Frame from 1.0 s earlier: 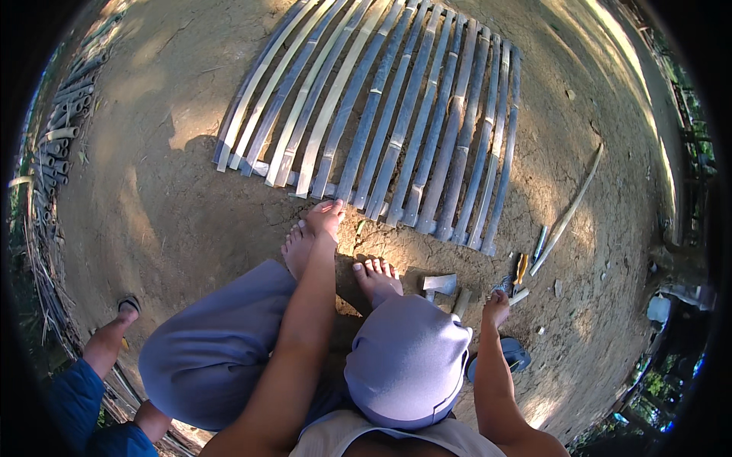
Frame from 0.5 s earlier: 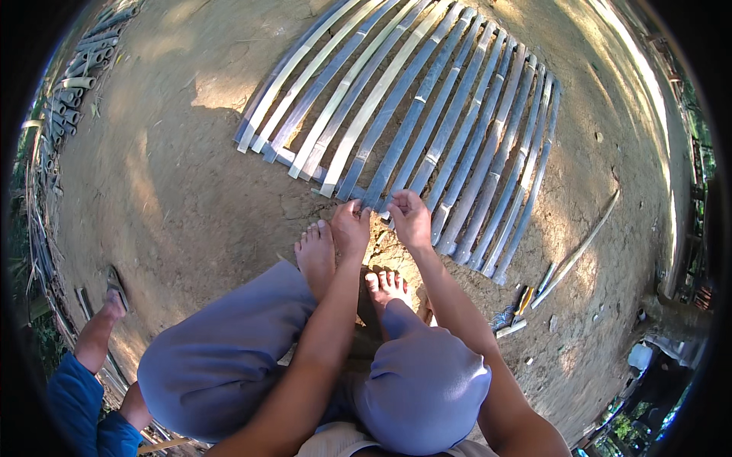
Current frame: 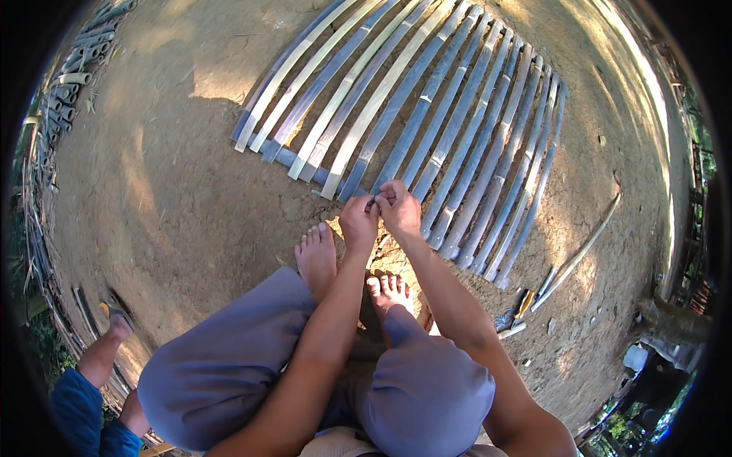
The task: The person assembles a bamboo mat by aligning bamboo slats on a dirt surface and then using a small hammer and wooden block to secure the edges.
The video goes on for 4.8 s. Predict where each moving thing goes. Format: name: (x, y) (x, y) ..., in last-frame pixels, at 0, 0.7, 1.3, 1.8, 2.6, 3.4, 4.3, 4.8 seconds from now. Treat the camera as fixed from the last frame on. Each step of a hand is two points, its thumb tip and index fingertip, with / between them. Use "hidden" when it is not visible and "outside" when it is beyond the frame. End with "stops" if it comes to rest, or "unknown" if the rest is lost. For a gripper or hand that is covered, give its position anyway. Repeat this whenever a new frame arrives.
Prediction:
small hatchet-like hammer with wooden handle: (439, 315) (439, 315) (444, 320) (421, 227) (399, 215) (400, 212) (395, 196) (410, 217)
left hand: (375, 203)/(372, 198) (370, 201)/(368, 198) (367, 202)/(367, 198) (373, 203)/(372, 198) (373, 205)/(374, 199) (369, 216)/(366, 217) (373, 207)/(375, 215) (376, 207)/(378, 215)
right hand: (379, 198)/(385, 190) (445, 307)/(457, 298) (429, 340)/(438, 342) (416, 263)/(432, 237) (398, 239)/(413, 214) (403, 239)/(416, 217) (404, 226)/(417, 199) (403, 235)/(415, 214)

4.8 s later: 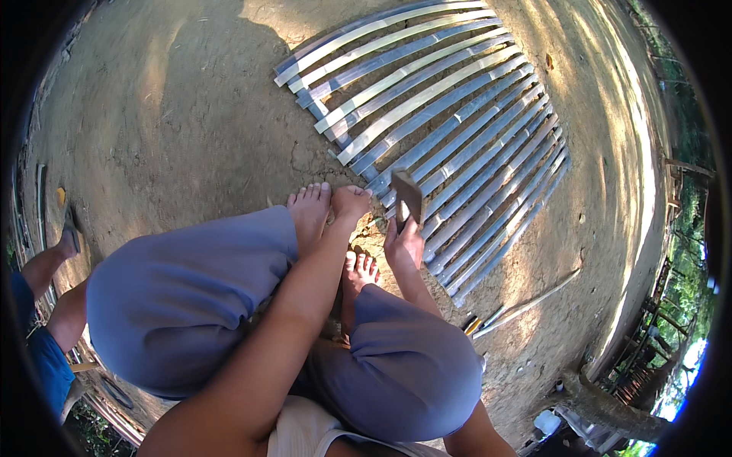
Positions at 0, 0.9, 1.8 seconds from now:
small hatchet-like hammer with wooden handle: (405, 207) (404, 316) (404, 316)
left hand: (367, 190)/(366, 198) (319, 141)/(322, 150) (344, 167)/(344, 168)
right hand: (389, 221)/(406, 207) (420, 331)/(419, 332) (451, 326)/(454, 326)

